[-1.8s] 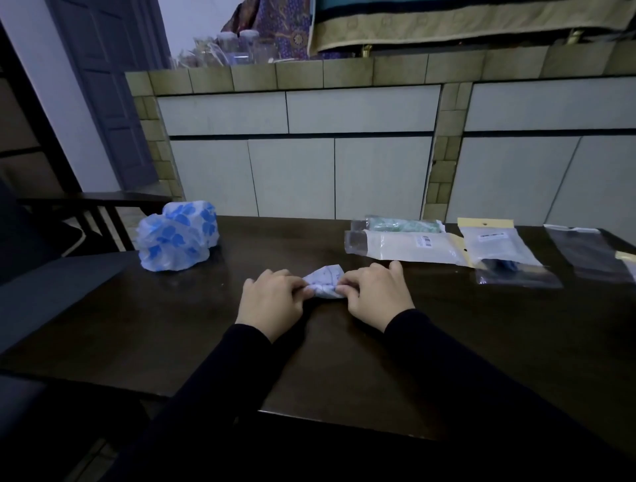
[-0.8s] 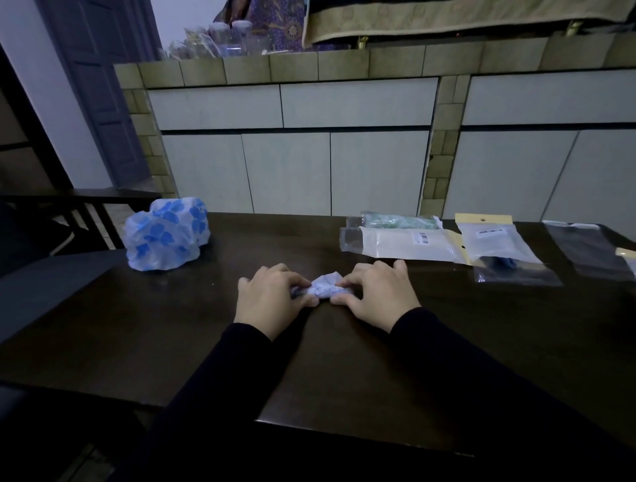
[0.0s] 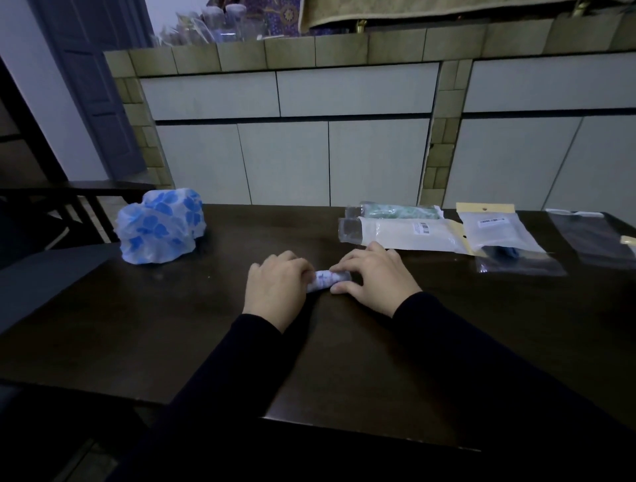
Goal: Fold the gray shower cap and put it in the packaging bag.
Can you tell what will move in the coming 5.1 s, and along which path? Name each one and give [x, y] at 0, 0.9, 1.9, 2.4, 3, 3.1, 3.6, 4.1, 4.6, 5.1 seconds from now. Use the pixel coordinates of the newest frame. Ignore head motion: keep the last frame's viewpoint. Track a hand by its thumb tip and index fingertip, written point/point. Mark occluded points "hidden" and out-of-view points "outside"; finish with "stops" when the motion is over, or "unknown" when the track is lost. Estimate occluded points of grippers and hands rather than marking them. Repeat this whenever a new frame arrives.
gray patterned shower cap: [324, 280] [380, 276] [537, 283] [512, 269] [475, 274] [471, 282] [442, 288] [453, 286] [445, 295] [441, 290]
long white packaging bag with yellow header: [631, 245] [631, 245] outside [627, 272] [572, 317] [567, 322] [572, 325] [567, 309] [549, 314] [517, 314]
left hand: [317, 268]/[312, 272] [387, 280]/[381, 275] [558, 287]/[542, 269] [527, 271]/[512, 258] [499, 251]/[502, 262] [498, 264]/[497, 272] [463, 293]/[458, 284] [477, 289]/[470, 282] [443, 288]/[425, 286] [436, 283]/[439, 279]
right hand: [327, 282]/[326, 266] [438, 267]/[442, 249] outside outside [528, 317]/[513, 299] [510, 318]/[503, 299] [512, 320]/[500, 301] [513, 296]/[506, 284] [491, 296]/[492, 277] [489, 295]/[490, 277]

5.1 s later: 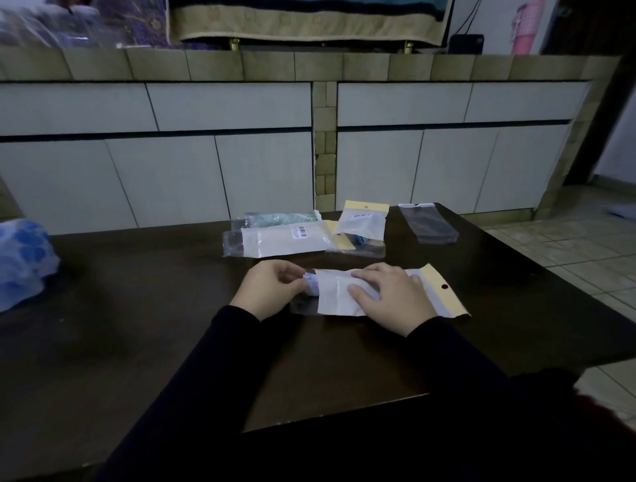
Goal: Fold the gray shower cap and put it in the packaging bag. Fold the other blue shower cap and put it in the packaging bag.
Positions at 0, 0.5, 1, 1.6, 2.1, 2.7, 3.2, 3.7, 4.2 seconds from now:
long white packaging bag with yellow header: [380, 292] [371, 291] [336, 277] [346, 270] stops
blue floral shower cap: [24, 261] [24, 261] [24, 261] [24, 261] [24, 261] outside [74, 229] [58, 211] [135, 240]
left hand: [308, 279]/[310, 275] [275, 265]/[281, 268] [226, 287]/[216, 282] [209, 290]/[205, 277] [15, 298]/outside [19, 258]/[4, 242] [78, 222]/[80, 227] [100, 198]/[100, 206] [138, 230]/[133, 211]
right hand: [349, 282]/[351, 266] [338, 284]/[340, 267] [305, 268]/[311, 258] [239, 272]/[241, 261] [71, 284]/[74, 261] [81, 234]/[100, 255] [157, 214]/[187, 179] [139, 248]/[160, 203] [225, 196]/[215, 217]

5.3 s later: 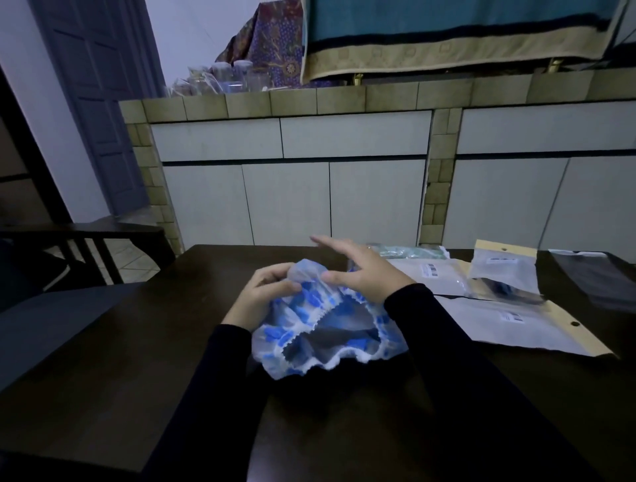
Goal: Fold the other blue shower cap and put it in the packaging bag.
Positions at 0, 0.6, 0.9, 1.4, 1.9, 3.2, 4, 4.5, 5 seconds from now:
blue floral shower cap: [328, 321] [345, 306] [329, 318] [319, 328] [317, 345] [288, 322] [296, 347] [294, 347] [292, 339]
left hand: [303, 291]/[317, 277] [307, 273]/[312, 274] [282, 275]/[275, 272] [260, 265]/[257, 279] [297, 276]/[287, 282] [254, 298]/[237, 296] [234, 290]/[228, 294] [250, 281]/[245, 260] [260, 291]/[241, 273]
right hand: [318, 276]/[306, 245] [353, 250]/[355, 267] [378, 271]/[379, 254] [348, 252]/[353, 264] [327, 268]/[330, 272] [282, 329]/[296, 301] [254, 271]/[255, 274] [282, 278]/[287, 274] [299, 284]/[302, 277]

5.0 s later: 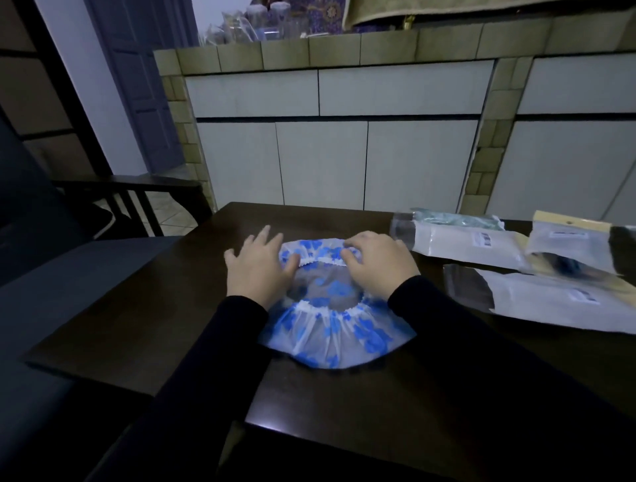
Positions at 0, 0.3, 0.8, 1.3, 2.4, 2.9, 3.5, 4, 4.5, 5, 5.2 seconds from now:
blue floral shower cap: [331, 300] [324, 301] [324, 296] [320, 274] [319, 292] [311, 286] [306, 286] [305, 288] [322, 281] [327, 279] [325, 276]
left hand: [300, 250]/[281, 230] [337, 312]/[301, 273] [300, 288]/[282, 312] [268, 288]/[269, 295] [254, 267]/[252, 277] [307, 286]/[303, 261] [301, 291]/[284, 264] [298, 283]/[276, 286] [355, 362]/[351, 327] [336, 331]/[335, 325] [335, 325]/[326, 323]
right hand: [341, 245]/[343, 239] [348, 331]/[349, 272] [367, 345]/[362, 323] [376, 297]/[375, 290] [325, 276]/[322, 269] [336, 269]/[329, 257] [327, 280]/[324, 260] [314, 330]/[311, 315] [364, 340]/[352, 318] [355, 327]/[362, 320] [365, 298]/[367, 308]

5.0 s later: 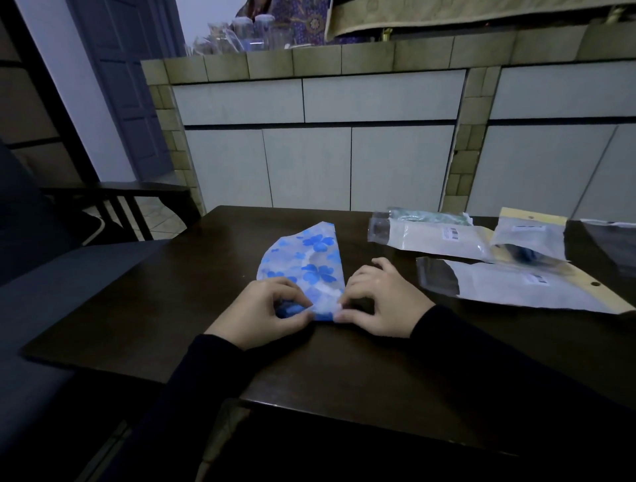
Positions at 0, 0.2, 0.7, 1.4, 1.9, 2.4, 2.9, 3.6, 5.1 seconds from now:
left hand: [314, 316]/[313, 311] [313, 311]/[305, 310] [309, 300]/[303, 303] [318, 315]/[306, 307] [300, 290]/[298, 299] [300, 288]/[299, 288] [298, 300]/[297, 290] [298, 282]/[283, 290] [297, 279]/[291, 283]
right hand: [331, 313]/[339, 307] [340, 287]/[344, 297] [338, 277]/[347, 294] [324, 298]/[329, 294] [332, 274]/[336, 277] [330, 273]/[330, 273] [321, 296]/[320, 290] [334, 271]/[345, 289] [337, 271]/[342, 282]

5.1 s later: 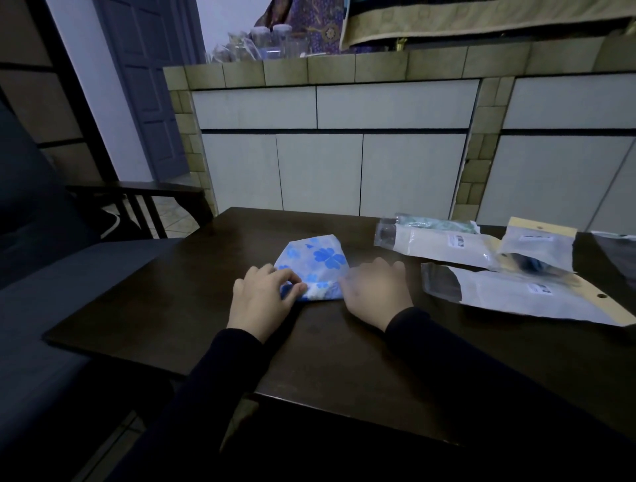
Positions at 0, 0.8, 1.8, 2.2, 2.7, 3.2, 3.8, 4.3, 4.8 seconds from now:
blue floral shower cap: [313, 268] [314, 265] [320, 276] [318, 276] [322, 276] [321, 275] [323, 275] [335, 279] [338, 278]
left hand: [303, 280]/[297, 283] [308, 285]/[305, 285] [308, 289]/[305, 291] [310, 301]/[303, 288] [308, 280]/[301, 291] [309, 291]/[306, 278] [312, 287]/[307, 280] [315, 272]/[309, 281] [324, 280]/[313, 275]
right hand: [342, 274]/[346, 284] [337, 279]/[336, 280] [338, 286]/[333, 283] [339, 291]/[334, 278] [341, 273]/[344, 281] [339, 278]/[336, 276] [341, 277]/[339, 274] [351, 268]/[353, 275] [354, 268]/[352, 268]

